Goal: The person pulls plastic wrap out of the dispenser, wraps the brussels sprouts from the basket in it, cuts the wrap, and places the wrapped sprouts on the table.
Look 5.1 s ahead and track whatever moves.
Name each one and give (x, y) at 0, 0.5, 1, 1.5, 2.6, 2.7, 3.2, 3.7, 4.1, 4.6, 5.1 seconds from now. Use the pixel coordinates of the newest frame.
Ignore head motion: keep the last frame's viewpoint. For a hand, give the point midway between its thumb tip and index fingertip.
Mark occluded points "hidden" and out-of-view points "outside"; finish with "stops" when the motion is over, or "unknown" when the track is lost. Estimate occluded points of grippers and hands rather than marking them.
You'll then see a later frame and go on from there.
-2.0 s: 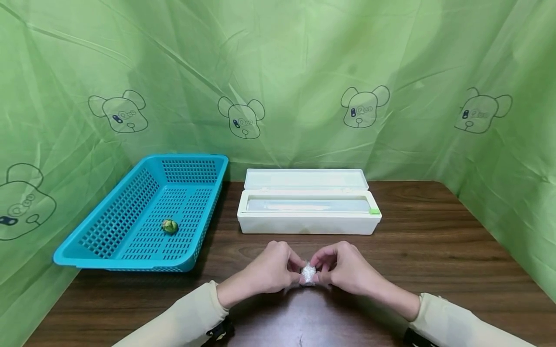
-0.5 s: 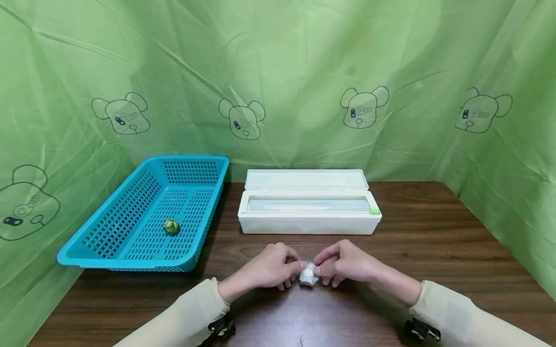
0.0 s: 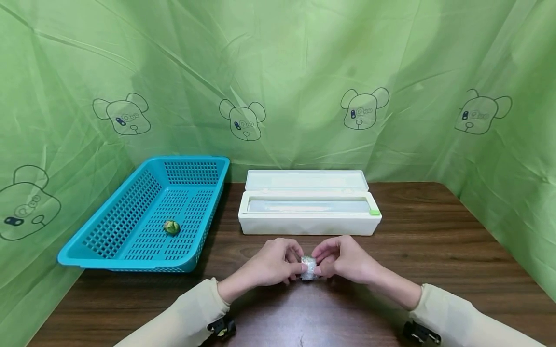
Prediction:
brussels sprout in plastic wrap: (308, 268) (306, 269) (306, 268) (305, 269) (305, 269) (305, 269) (309, 268) (334, 259) (365, 252) (397, 241) (405, 234)
right hand: (312, 268) (310, 272) (306, 273) (306, 273) (304, 273) (304, 273) (309, 270) (336, 261) (368, 252) (402, 241) (411, 233)

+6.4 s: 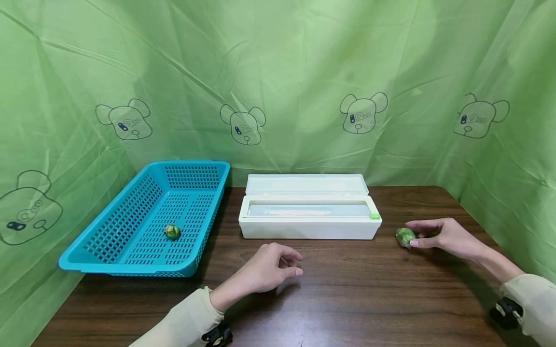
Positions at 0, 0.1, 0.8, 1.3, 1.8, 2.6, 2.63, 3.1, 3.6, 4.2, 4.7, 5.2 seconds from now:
clear plastic wrap sheet: hidden hidden hidden hidden hidden (310, 214) (310, 214) (310, 207) (310, 205) (311, 204) (311, 200) (312, 195)
left hand: (301, 269) (300, 269) (276, 265) (256, 231) (258, 216) (260, 216) (260, 216) (260, 207) (261, 202) (261, 202) (259, 194) (257, 184)
right hand: (411, 234) (411, 232) (362, 277) (364, 250) (366, 221) (362, 215) (362, 214) (359, 204) (359, 202) (361, 197) (362, 190) (363, 183)

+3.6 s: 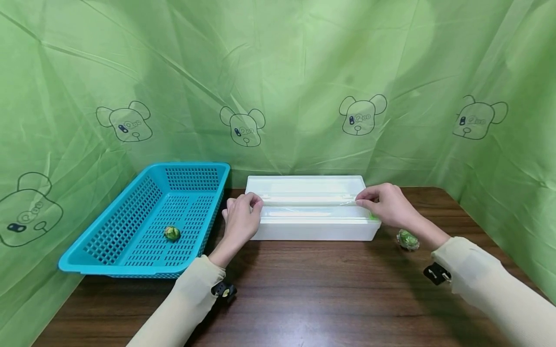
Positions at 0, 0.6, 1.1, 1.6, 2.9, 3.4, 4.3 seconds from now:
clear plastic wrap sheet: (309, 206) (310, 206) (311, 202) (311, 197) (312, 186) (312, 181) (314, 172)
left hand: (260, 203) (260, 203) (258, 196) (256, 186) (252, 164) (252, 157) (248, 145)
right hand: (358, 203) (360, 199) (361, 191) (363, 184) (371, 164) (375, 154) (386, 140)

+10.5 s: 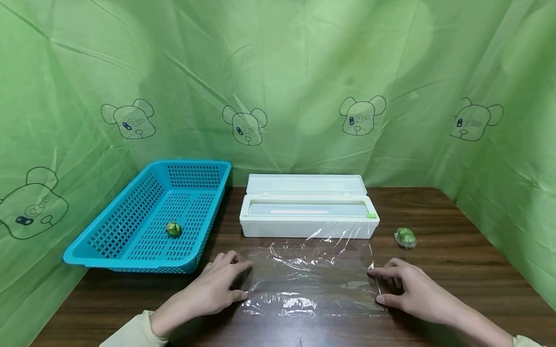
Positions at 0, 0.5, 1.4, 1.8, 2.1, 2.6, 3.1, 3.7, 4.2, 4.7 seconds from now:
bare brussels sprout: (174, 229) (174, 229) (174, 229) (174, 229) (174, 229) (174, 228) (186, 219) (190, 215) (195, 213) (193, 205)
left hand: (247, 283) (246, 283) (186, 213) (180, 218) (175, 222) (173, 226) (183, 221) (188, 217) (192, 213) (190, 206)

